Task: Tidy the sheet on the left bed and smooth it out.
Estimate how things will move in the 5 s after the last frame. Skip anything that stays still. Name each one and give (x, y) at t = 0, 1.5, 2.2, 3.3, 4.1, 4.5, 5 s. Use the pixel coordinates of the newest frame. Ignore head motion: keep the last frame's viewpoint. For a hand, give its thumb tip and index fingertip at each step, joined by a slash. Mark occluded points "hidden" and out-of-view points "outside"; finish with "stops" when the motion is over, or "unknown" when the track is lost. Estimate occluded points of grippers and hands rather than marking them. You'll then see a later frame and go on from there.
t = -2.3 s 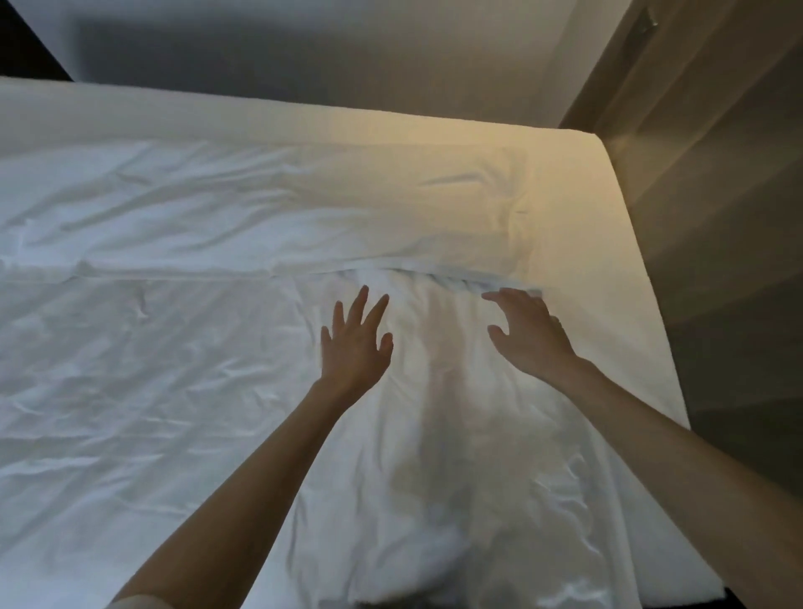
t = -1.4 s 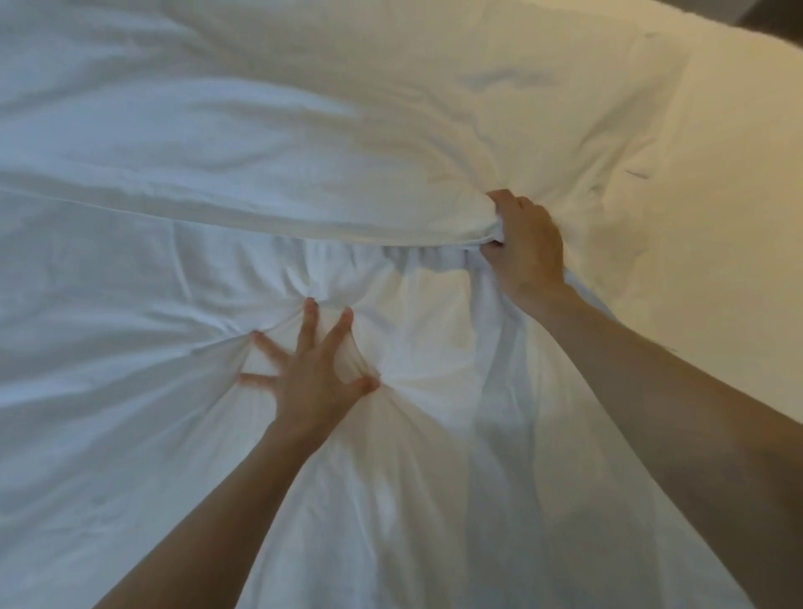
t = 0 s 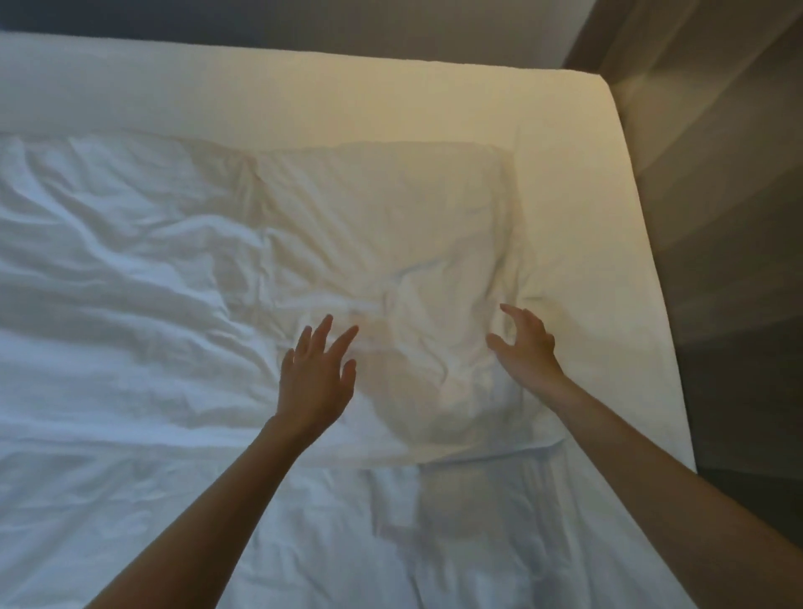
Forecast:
white duvet sheet: (276, 377) (320, 315) (356, 315) (342, 405) (262, 536) (296, 545) outside
left hand: (353, 357)/(352, 320) (372, 305)/(367, 265) (386, 302)/(381, 269) (401, 417)/(400, 379) outside outside outside
right hand: (488, 334)/(499, 306) (432, 240)/(453, 217) (446, 259)/(448, 225) (537, 454)/(544, 435) outside outside outside

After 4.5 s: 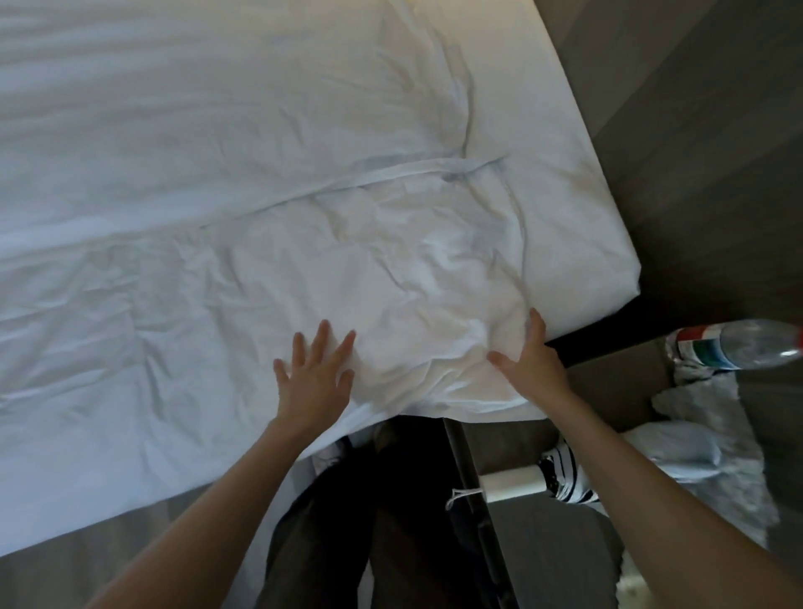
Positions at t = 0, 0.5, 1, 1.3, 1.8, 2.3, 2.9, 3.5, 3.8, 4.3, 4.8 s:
white duvet sheet: (263, 239) (182, 264) (79, 254) outside outside outside (157, 104) (194, 101) outside stops
left hand: (349, 367)/(349, 327) (390, 455)/(362, 376) (203, 487)/(220, 416) (51, 428)/(82, 386) outside outside (141, 63)/(144, 26) (222, 128)/(216, 109) (180, 117)/(162, 81) outside unknown
right hand: (488, 351)/(533, 307) (538, 319)/(532, 265) (569, 237)/(554, 218) (463, 222)/(470, 207) (313, 243)/(296, 204) outside (333, 54)/outside (356, 108)/(359, 76) (281, 75)/(270, 25) outside unknown

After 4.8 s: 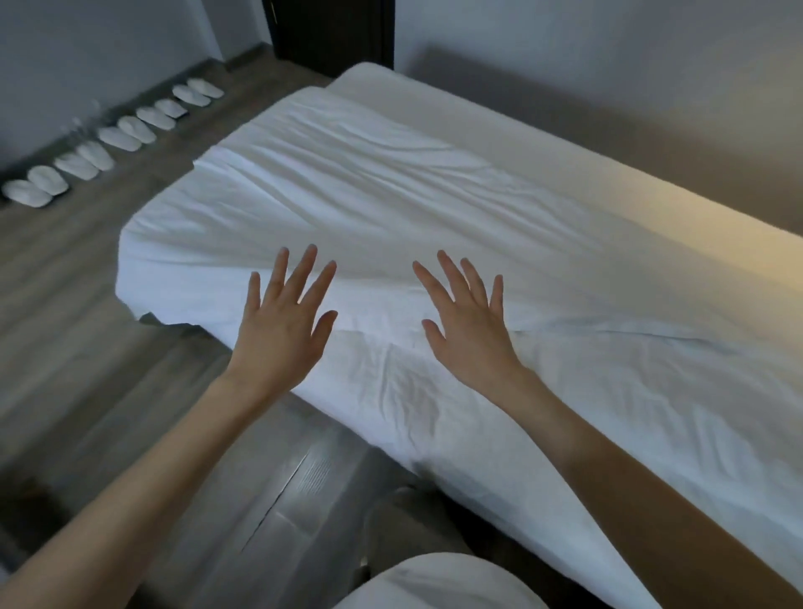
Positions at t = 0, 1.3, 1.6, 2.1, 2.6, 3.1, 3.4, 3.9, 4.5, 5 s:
white duvet sheet: (433, 245) (433, 245) (433, 245) (433, 245) (433, 245) (433, 245) (433, 245) (433, 245) (262, 206) (245, 169)
left hand: (329, 315)/(327, 264) outside outside outside outside (29, 47)/(45, 46) (110, 115)/(131, 123) (208, 204)/(228, 216) (220, 215)/(237, 227) (194, 216)/(186, 233)
right hand: (427, 314)/(422, 257) outside outside outside (2, 29)/outside outside (33, 162)/(47, 169) (161, 249)/(168, 283) (186, 270)/(175, 301) (144, 215)/(165, 219)

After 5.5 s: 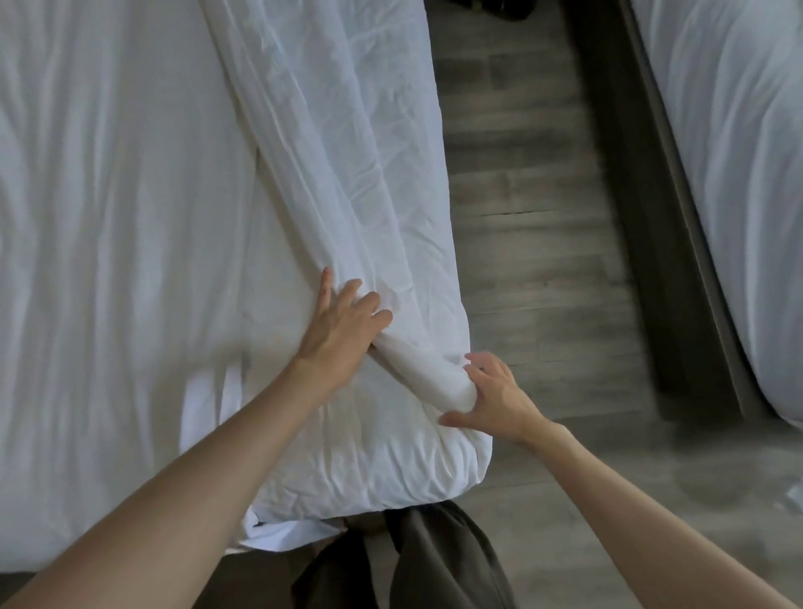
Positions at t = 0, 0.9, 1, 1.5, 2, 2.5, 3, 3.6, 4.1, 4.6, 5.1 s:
white duvet sheet: (238, 257) (19, 306) outside (16, 391) (3, 555) outside outside (227, 518) (203, 607) outside (163, 188)
left hand: (359, 329)/(383, 311) (94, 372)/(140, 352) (17, 384)/(71, 358) (89, 566)/(131, 524) outside outside outside/(141, 575) (228, 525)/(230, 517) (223, 584)/(228, 587) outside outside
right hand: (441, 424)/(455, 380) outside outside outside/(179, 603) outside outside outside (348, 518)/(355, 514) (358, 567)/(346, 587) outside outside

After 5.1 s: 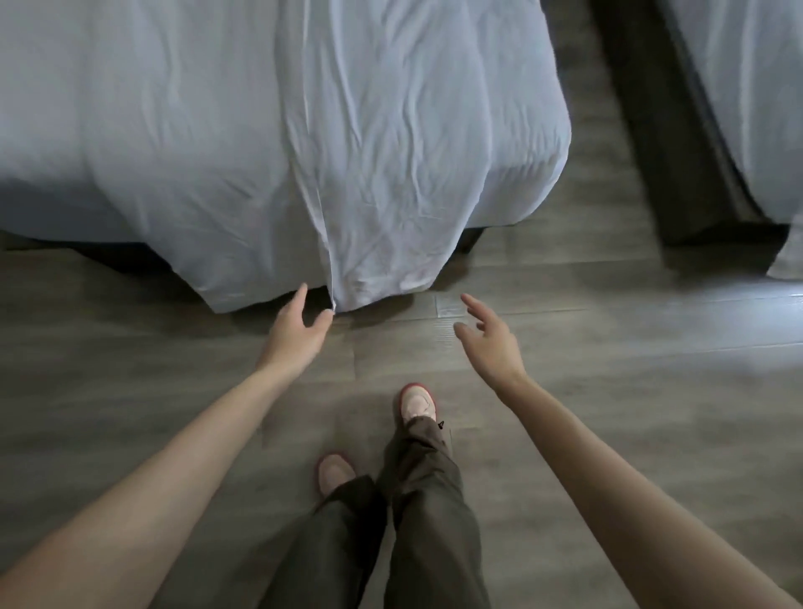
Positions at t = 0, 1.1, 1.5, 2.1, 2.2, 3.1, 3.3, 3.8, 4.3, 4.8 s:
white duvet sheet: (295, 138) (295, 138) (295, 138) (295, 138) (295, 138) (295, 138) (295, 138) outside outside outside
left hand: (329, 306)/(302, 280) outside outside outside outside outside outside outside outside outside
right hand: (458, 323)/(463, 293) outside outside outside outside outside outside outside outside outside

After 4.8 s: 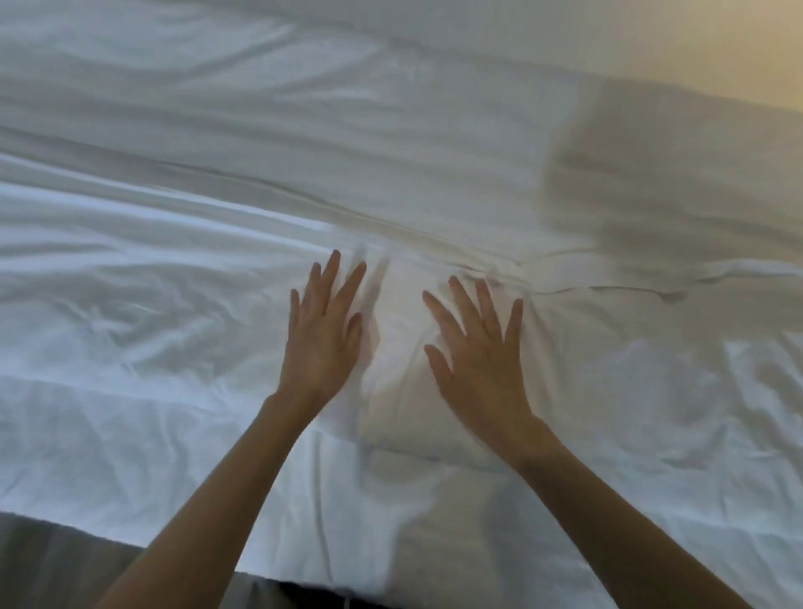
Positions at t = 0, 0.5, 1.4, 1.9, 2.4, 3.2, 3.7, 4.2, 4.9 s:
white duvet sheet: (395, 251) (385, 234) (414, 238) (473, 255) (473, 255) outside outside outside (761, 321)
left hand: (358, 310)/(358, 262) (321, 466)/(334, 375) (294, 458)/(331, 424) (486, 418)/(517, 358) (762, 381)/(753, 321) outside outside outside outside
right hand: (431, 341)/(430, 291) (433, 480)/(419, 394) (461, 512)/(434, 448) (674, 546)/(674, 454) outside outside outside outside outside

